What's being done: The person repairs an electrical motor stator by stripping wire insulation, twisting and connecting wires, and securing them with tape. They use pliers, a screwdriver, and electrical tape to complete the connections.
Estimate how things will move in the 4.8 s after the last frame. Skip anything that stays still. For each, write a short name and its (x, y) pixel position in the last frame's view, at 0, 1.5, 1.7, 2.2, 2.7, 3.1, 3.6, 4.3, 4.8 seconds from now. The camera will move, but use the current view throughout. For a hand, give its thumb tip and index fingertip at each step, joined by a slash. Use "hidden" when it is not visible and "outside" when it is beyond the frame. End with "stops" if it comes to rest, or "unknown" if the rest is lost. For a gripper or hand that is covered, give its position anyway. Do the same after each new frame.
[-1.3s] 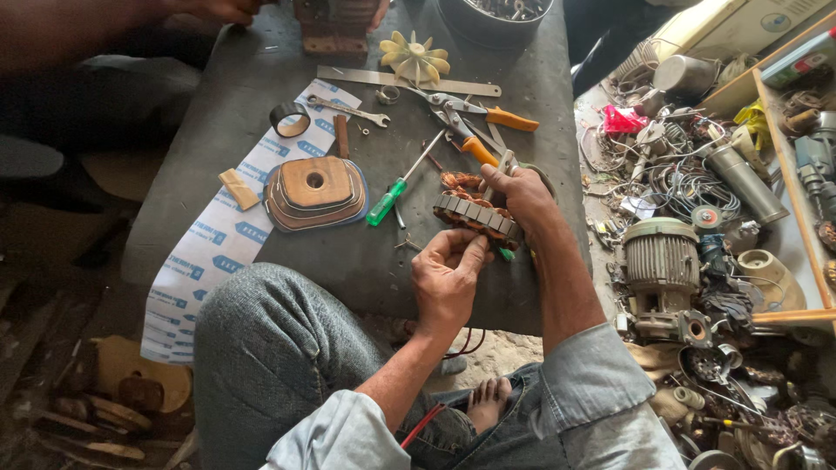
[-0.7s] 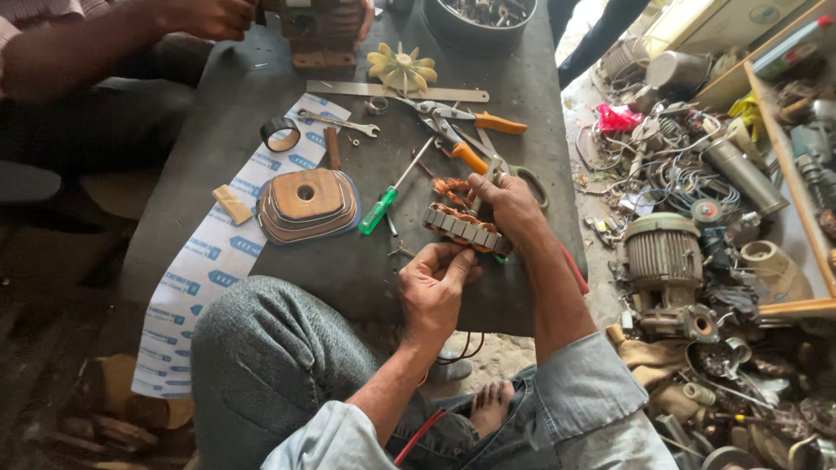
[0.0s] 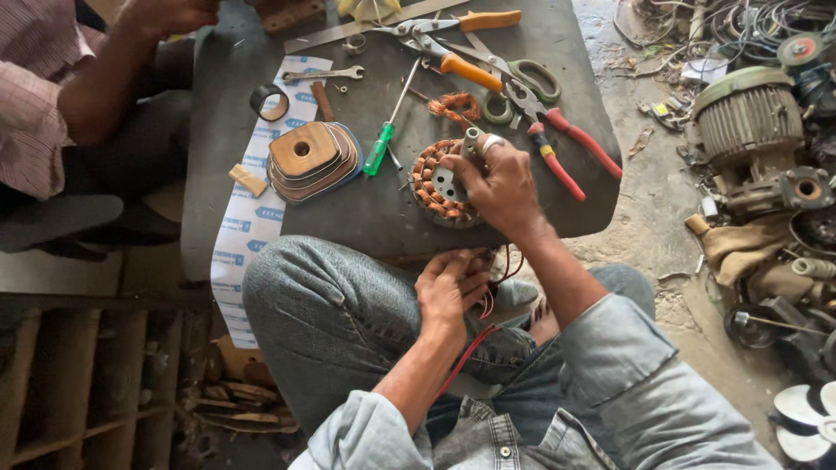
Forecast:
folded brown sandpaper: (321, 101) (321, 101) (321, 101) (321, 101) (321, 101) (321, 101) (345, 111) (549, 282) (478, 257)
left hand: (464, 253)/(468, 254) (456, 262)/(459, 249) (459, 259)/(459, 249) (471, 262)/(474, 253) (491, 271)/(489, 258) (486, 257)/(478, 251) (469, 235)/(466, 227) (467, 245)/(467, 233) (463, 249)/(469, 231)
right hand: (446, 159)/(460, 151) (486, 265)/(486, 259) (490, 265)/(489, 259) (419, 68)/(406, 58) (356, 108)/(345, 114) (370, 73)/(346, 75) (372, 98)/(361, 103) (557, 301)/(550, 282) (479, 249)/(488, 234)

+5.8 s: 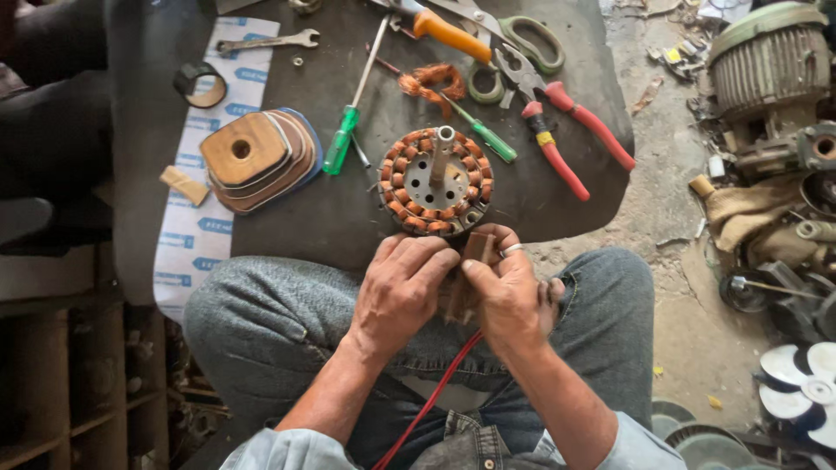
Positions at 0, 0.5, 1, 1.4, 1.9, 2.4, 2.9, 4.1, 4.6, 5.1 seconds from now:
folded brown sandpaper: (468, 275) (468, 279) (469, 283) (494, 282) (459, 283) (459, 291) (448, 286) (476, 283) (501, 282) (482, 319)
right hand: (470, 262)/(476, 234) (463, 264)/(470, 240) (466, 277)/(472, 260) (479, 270)/(491, 254) (469, 273)/(481, 256) (466, 289)/(461, 290) (451, 276)/(456, 269) (477, 268)/(477, 252) (496, 282)/(496, 266) (487, 289)/(502, 275)

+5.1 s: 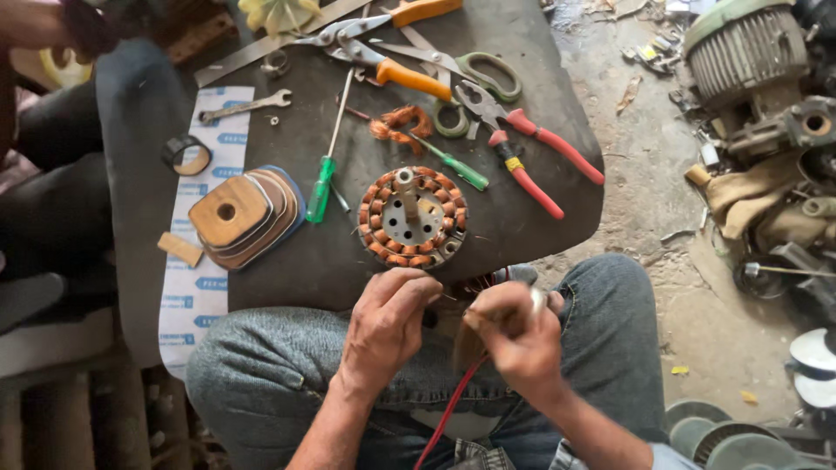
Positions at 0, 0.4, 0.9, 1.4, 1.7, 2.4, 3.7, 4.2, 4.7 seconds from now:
round motor stator with copper coils: (411, 218) (411, 218) (411, 218) (411, 218) (411, 218) (411, 218) (392, 220) (398, 213) (400, 219)
folded brown sandpaper: (469, 339) (434, 320) (434, 318) (476, 338) (466, 307) (491, 272) (477, 273) (469, 288) (461, 308)
left hand: (420, 296)/(431, 283) (418, 301)/(427, 282) (413, 301)/(427, 279) (409, 302)/(425, 280) (411, 307)/(429, 282) (451, 293)/(445, 277) (411, 275)/(371, 185) (421, 277)/(424, 223) (433, 271)/(406, 204)
right hand: (471, 309)/(482, 294) (457, 318)/(440, 303) (453, 313)/(452, 308) (478, 305)/(476, 293) (455, 293)/(452, 277) (502, 250)/(510, 238) (476, 253)/(503, 231) (467, 271)/(489, 251) (455, 293)/(461, 266)

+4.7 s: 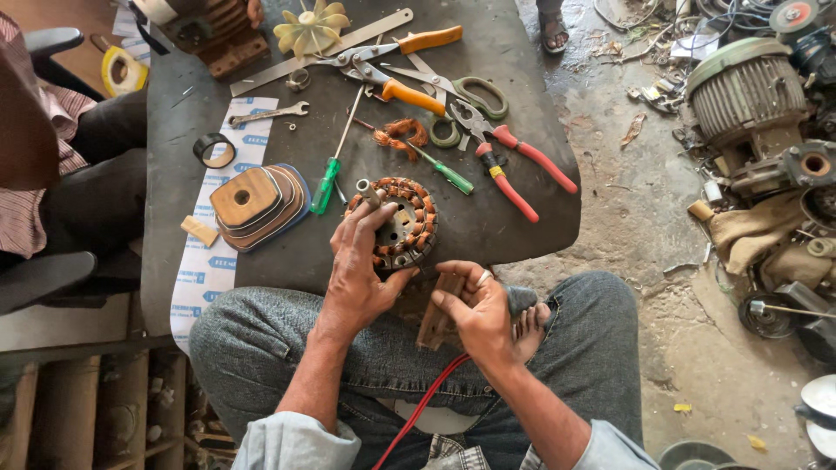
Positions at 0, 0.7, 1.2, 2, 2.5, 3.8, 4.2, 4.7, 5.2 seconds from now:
folded brown sandpaper: (440, 309) (441, 261) (436, 204) (453, 250) (488, 301) (492, 294) (458, 284) (454, 268) (444, 253)
left hand: (415, 270)/(391, 205) (406, 269)/(385, 202) (403, 264)/(384, 202) (420, 245)/(413, 219) (424, 249)/(433, 231) (436, 261)/(451, 248) (431, 253)/(442, 243) (418, 249)/(429, 236) (413, 241)/(419, 231)
right hand: (436, 295)/(443, 270) (439, 242)/(461, 212) (430, 188)/(439, 148) (451, 234)/(464, 190) (486, 261)/(490, 232) (490, 273)/(508, 243) (459, 260)/(467, 245) (452, 251)/(459, 230) (452, 253)/(452, 244)

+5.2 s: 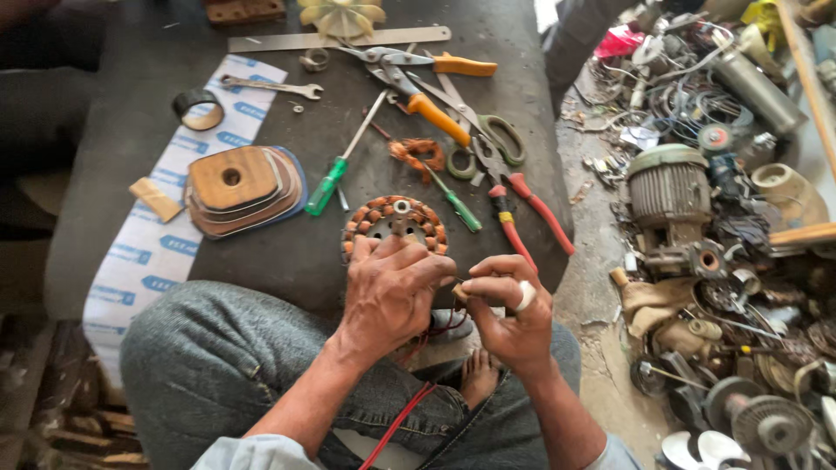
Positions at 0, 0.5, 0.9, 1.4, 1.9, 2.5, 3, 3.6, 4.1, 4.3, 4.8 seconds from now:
round motor stator with copper coils: (395, 239) (393, 240) (394, 237) (397, 241) (405, 238) (415, 244) (415, 244) (418, 249) (426, 250) stops
folded brown sandpaper: (461, 294) (472, 300) (469, 296) (466, 304) (459, 333) (473, 310) (471, 306) (465, 333) (450, 327) (458, 339) (451, 328)
left hand: (439, 277)/(452, 269) (444, 278)/(451, 270) (440, 279)/(453, 270) (435, 282)/(455, 271) (439, 284)/(459, 279) (450, 284)/(458, 279) (449, 284)/(459, 280) (444, 289)/(462, 283) stops
right hand: (467, 295)/(476, 288) (481, 309)/(474, 309) (478, 309)/(481, 300) (470, 284)/(476, 267) (484, 304)/(494, 289) (480, 324)/(479, 312) (475, 324)/(480, 318) (468, 295)/(473, 279) (464, 295)/(469, 278) (464, 309)/(473, 283) (461, 296)/(463, 282)

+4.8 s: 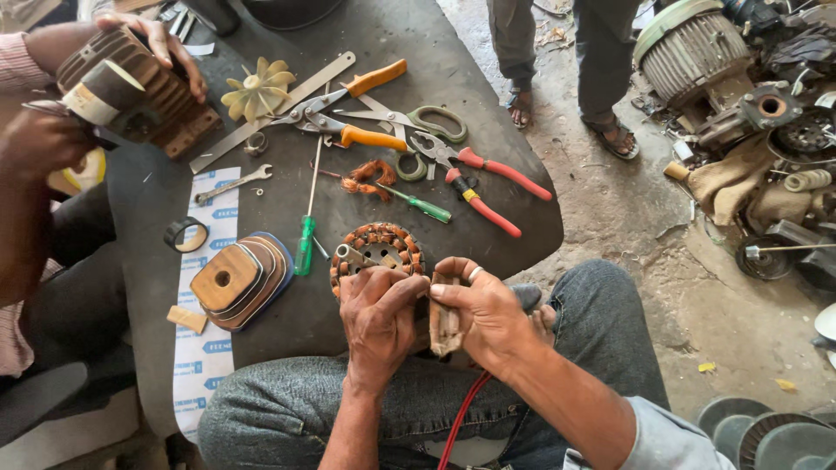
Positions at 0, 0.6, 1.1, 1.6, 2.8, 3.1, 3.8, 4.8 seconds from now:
round motor stator with copper coils: (378, 264) (365, 262) (350, 261) (348, 261) (356, 260) (363, 254) (384, 257) (377, 255)
folded brown sandpaper: (445, 315) (446, 300) (447, 282) (434, 284) (452, 305) (470, 312) (492, 316) (464, 305)
left hand: (409, 292)/(422, 280) (411, 283)/(416, 276) (396, 279)/(401, 272) (396, 277)/(403, 264) (402, 281)/(412, 268) (407, 274)/(416, 267) (422, 274)/(428, 267) (422, 266)/(419, 261)
right hand: (438, 283)/(440, 268) (449, 301)/(433, 305) (462, 297)/(440, 292) (444, 292)/(425, 298) (452, 265)/(454, 252) (461, 275)/(467, 254) (479, 283)/(483, 269) (476, 302)/(473, 289)

